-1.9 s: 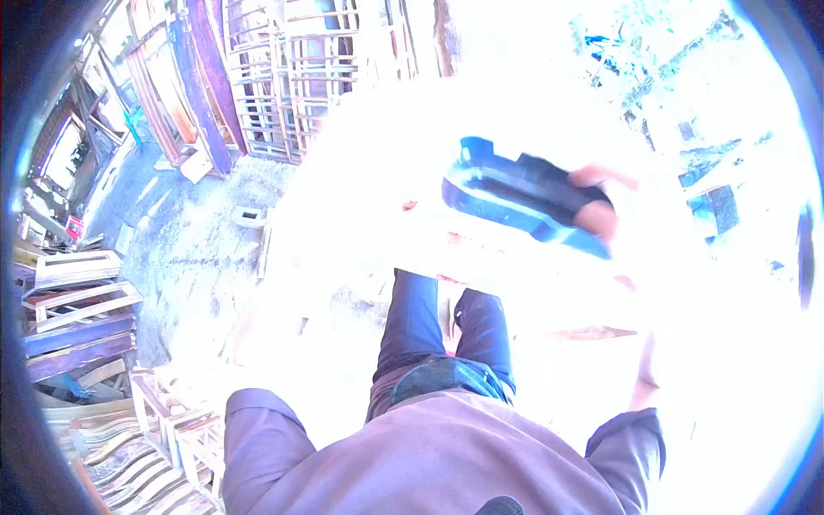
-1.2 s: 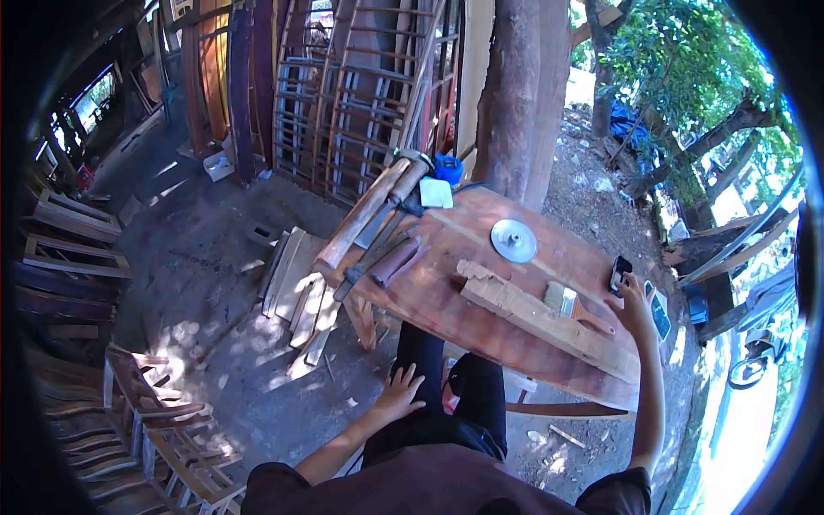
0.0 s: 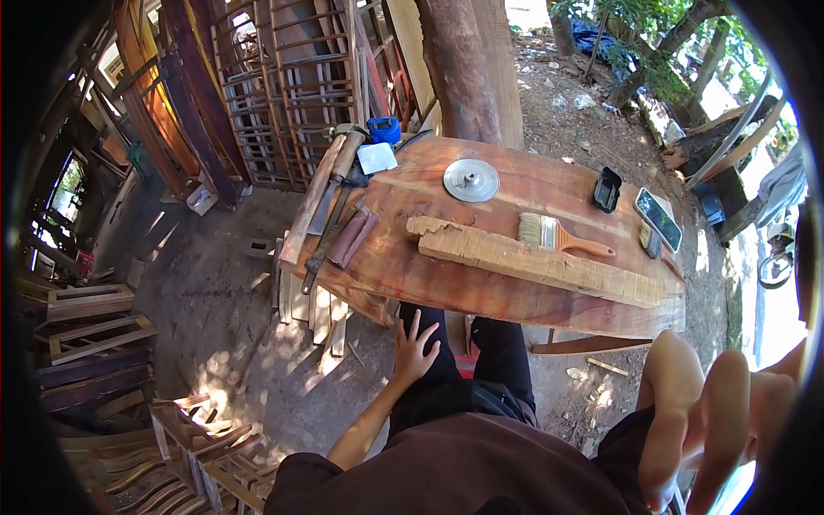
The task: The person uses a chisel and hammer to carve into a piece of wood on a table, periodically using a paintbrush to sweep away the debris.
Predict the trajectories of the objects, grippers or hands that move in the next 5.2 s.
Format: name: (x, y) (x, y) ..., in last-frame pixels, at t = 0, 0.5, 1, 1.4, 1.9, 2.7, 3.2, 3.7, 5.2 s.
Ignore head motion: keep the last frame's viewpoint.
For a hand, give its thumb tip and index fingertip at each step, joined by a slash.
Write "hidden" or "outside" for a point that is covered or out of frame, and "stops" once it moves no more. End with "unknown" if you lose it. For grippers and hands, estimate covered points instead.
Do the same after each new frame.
long curved piece of wood: (538, 264) (538, 264) (538, 264) (538, 264) (544, 257) (584, 63) (487, 81) (407, 109) (373, 312)
paintbrush with orange handle: (561, 238) (561, 238) (561, 238) (561, 238) (561, 238) (561, 238) (561, 238) (559, 238) (557, 195)
right hand: (767, 395)/(758, 425) (690, 248)/(756, 283) unknown

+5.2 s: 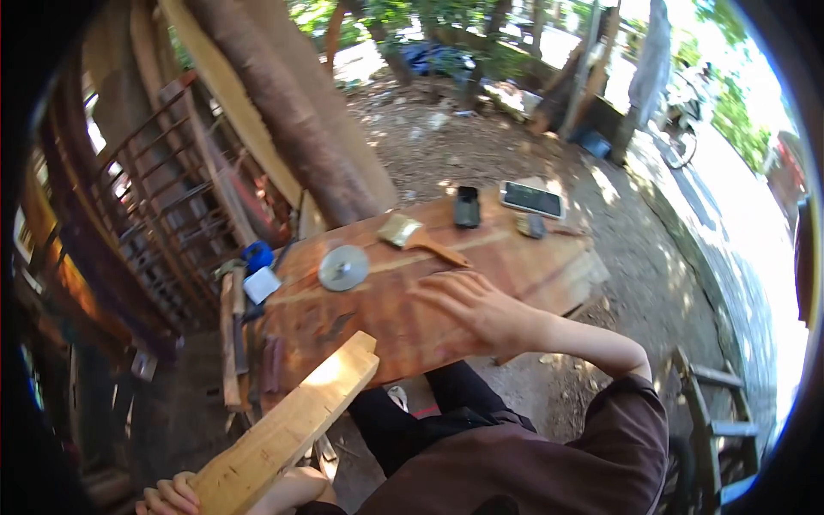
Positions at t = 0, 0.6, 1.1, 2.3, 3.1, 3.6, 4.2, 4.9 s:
long curved piece of wood: (294, 425) (312, 365) (425, 338) (440, 303) stops
left hand: outside/(139, 513) (220, 393)/(212, 282) (339, 353)/(370, 352) (363, 353)/(339, 319) unknown
right hand: (444, 341)/(422, 285) (487, 359)/(473, 298) (560, 311)/(554, 284) (518, 384)/(508, 373) (454, 423)/(446, 407) (424, 436)/(416, 423) (415, 465)/(397, 451) (480, 403)/(482, 384)

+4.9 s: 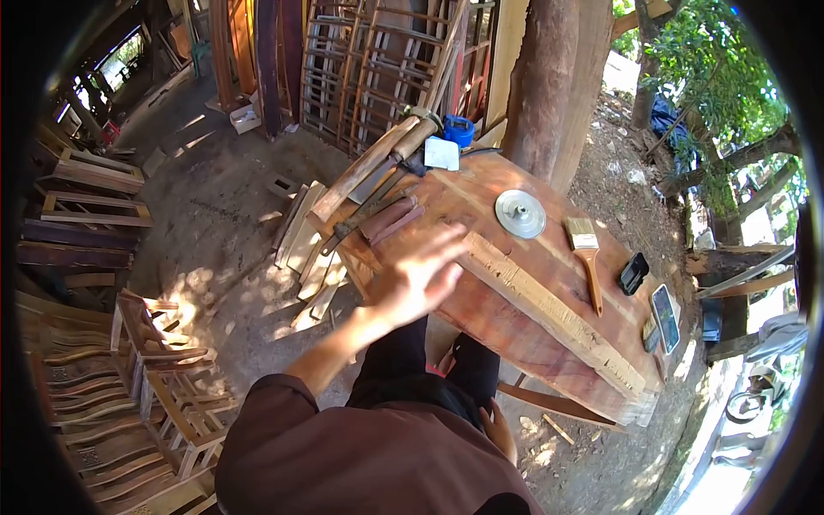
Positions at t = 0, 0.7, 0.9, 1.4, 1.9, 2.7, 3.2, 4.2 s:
long curved piece of wood: (543, 306) (543, 306) (543, 306) (543, 306) (543, 306) (529, 203) (600, 129) (668, 186)
wooden-handled chisel: (393, 161) (397, 154) (403, 151) (543, 259) (607, 435) (637, 345) (630, 289) (722, 275)
left hand: (455, 268)/(465, 248) (392, 167)/(383, 156) (400, 160)/(386, 153) (513, 315)/(495, 312) (557, 349)/(564, 308) (564, 184)/(602, 70) unknown
right hand: (483, 409)/(497, 397) (484, 418)/(491, 397) (488, 419)/(494, 396) (549, 424)/(574, 358) (633, 464)/(614, 452) (618, 356)/(640, 321) (621, 273)/(623, 255) (768, 278)/(748, 239)

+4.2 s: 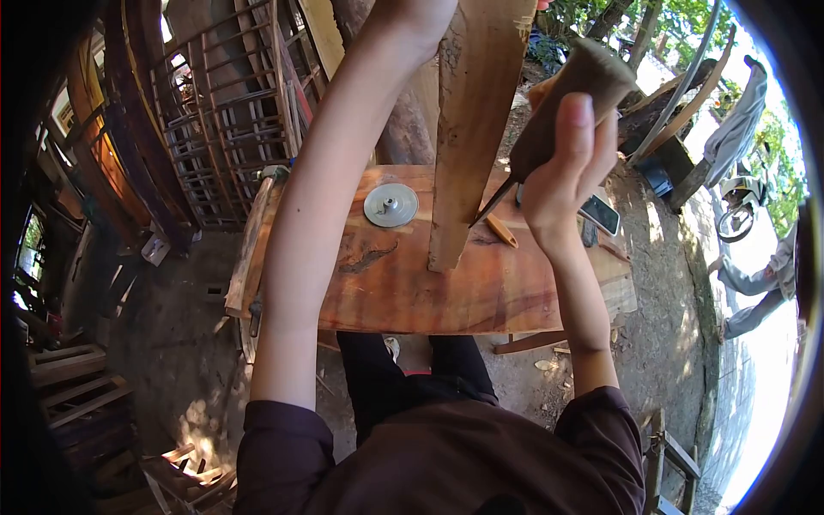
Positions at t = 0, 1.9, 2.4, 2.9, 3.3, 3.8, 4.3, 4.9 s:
long curved piece of wood: (476, 97) (465, 130) (455, 123) hidden hidden hidden hidden hidden
wooden-handled chisel: (547, 135) (522, 151) (510, 143) (510, 158) (510, 170) (494, 176) (519, 193) (526, 156)
right hand: (590, 94)/(552, 79) (556, 110)/(534, 99) (534, 100)/(520, 93) unknown

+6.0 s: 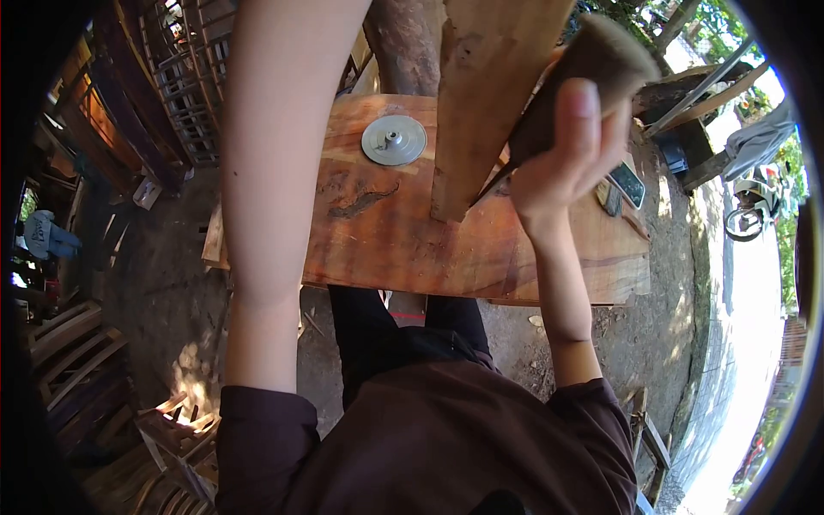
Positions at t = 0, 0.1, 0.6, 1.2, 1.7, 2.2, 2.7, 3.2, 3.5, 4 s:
long curved piece of wood: (492, 67) (483, 58) (495, 75) (490, 75) (498, 67) (497, 64) outside (67, 160) (189, 304) (309, 298)
wooden-handled chisel: (551, 116) (544, 129) (558, 122) (539, 139) (544, 136) (583, 173) (579, 170) (610, 245) (582, 287) (554, 293)
right hand: (588, 91)/(568, 52) (582, 100)/(567, 60) (616, 105)/(579, 61) (581, 127)/(563, 72) (580, 128)/(565, 81) (640, 187)/(610, 126) (611, 156)/(591, 120) (673, 227)/(653, 182) (640, 251)/(621, 225) (602, 245)/(584, 224)

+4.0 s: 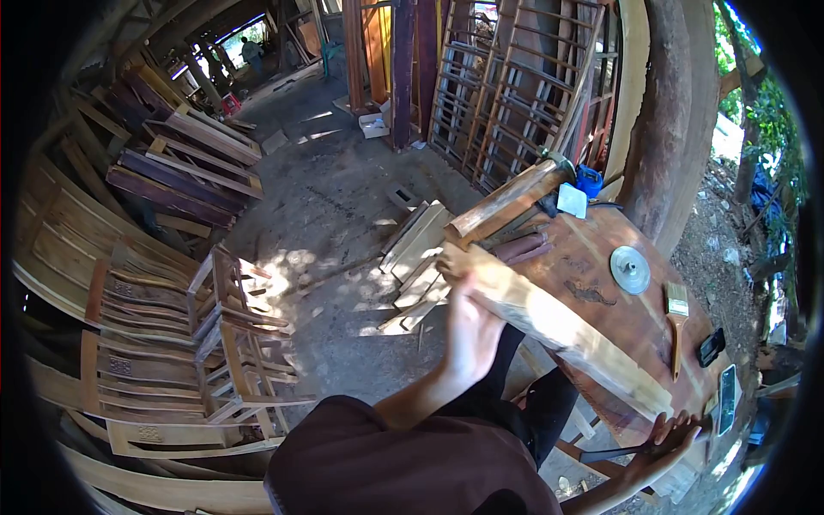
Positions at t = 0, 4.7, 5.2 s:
long curved piece of wood: (556, 328) hidden (481, 228)
wooden-handled chisel: (644, 448) hidden (670, 427)

